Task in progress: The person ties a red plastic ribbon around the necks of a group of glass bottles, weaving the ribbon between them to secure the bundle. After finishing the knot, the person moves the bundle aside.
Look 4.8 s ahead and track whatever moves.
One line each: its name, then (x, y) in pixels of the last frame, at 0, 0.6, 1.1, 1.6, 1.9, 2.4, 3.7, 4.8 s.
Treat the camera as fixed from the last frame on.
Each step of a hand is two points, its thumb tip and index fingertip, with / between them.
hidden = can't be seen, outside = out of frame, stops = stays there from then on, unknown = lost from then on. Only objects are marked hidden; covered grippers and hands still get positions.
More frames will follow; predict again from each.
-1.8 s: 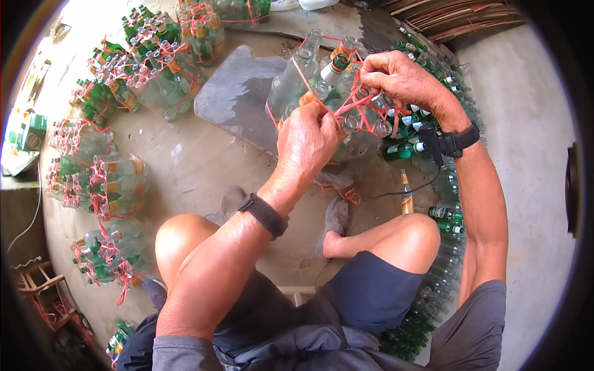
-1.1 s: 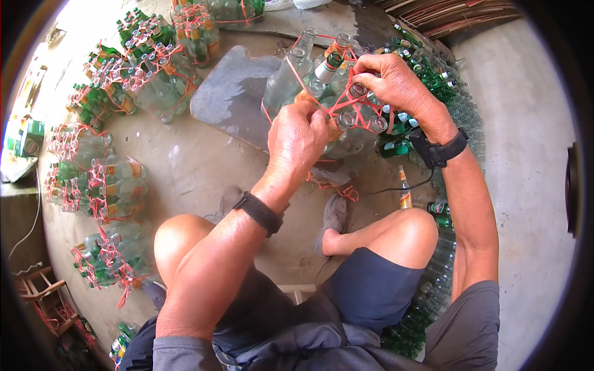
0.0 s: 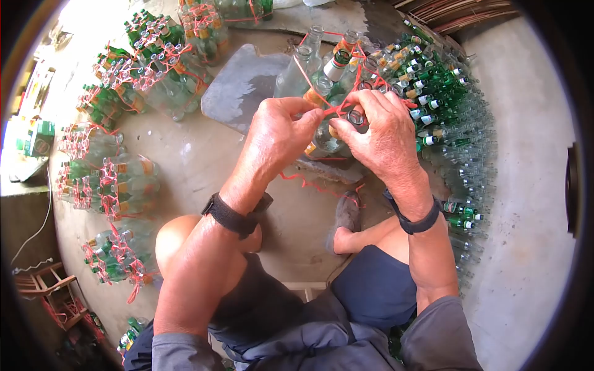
red plastic ribbon: (335, 109) (330, 105) (347, 98) (352, 90) (355, 87) (338, 103) (355, 92) (345, 104)
left hand: (315, 112)/(314, 115) (318, 104)/(313, 116) (318, 108)/(321, 106) (323, 111)/(318, 109) (332, 110)/(319, 106) (316, 104)/(318, 103) (345, 80)/(335, 84) (321, 84)/(309, 83)
right hand: (338, 125)/(353, 103) (342, 121)/(351, 102) (343, 118)/(349, 96) (353, 112)/(361, 91) (356, 115)/(366, 96) (338, 122)/(355, 114) (364, 121)/(365, 106) (366, 123)/(362, 107)

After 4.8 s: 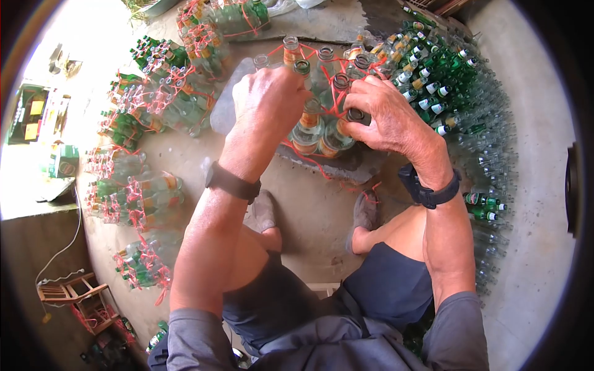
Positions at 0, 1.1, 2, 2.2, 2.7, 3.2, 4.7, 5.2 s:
red plastic ribbon: (330, 109) (316, 112) (295, 105) (294, 106) (295, 103) (300, 97) (304, 85) (304, 77)
left hand: (303, 93)/(294, 93) (285, 114)/(283, 116) (294, 107)/(294, 117) (295, 105)/(295, 125) (295, 104)/(296, 128) (296, 102)/(299, 123) (297, 106)/(305, 108) (303, 89)/(309, 103)
right hand: (354, 124)/(349, 109) (352, 125)/(355, 109) (312, 97)/(296, 105) (305, 96)/(294, 106) (301, 99)/(301, 97) (304, 89)/(312, 80) (307, 58)/(313, 53) (300, 53)/(307, 52)

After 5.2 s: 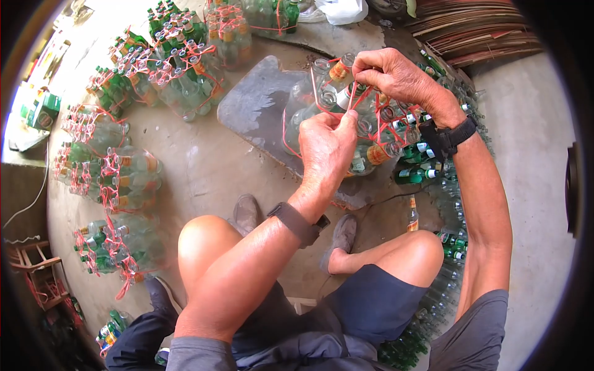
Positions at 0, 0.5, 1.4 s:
left hand: (350, 112)/(346, 125) (349, 109)/(351, 129) (335, 115)/(338, 127)

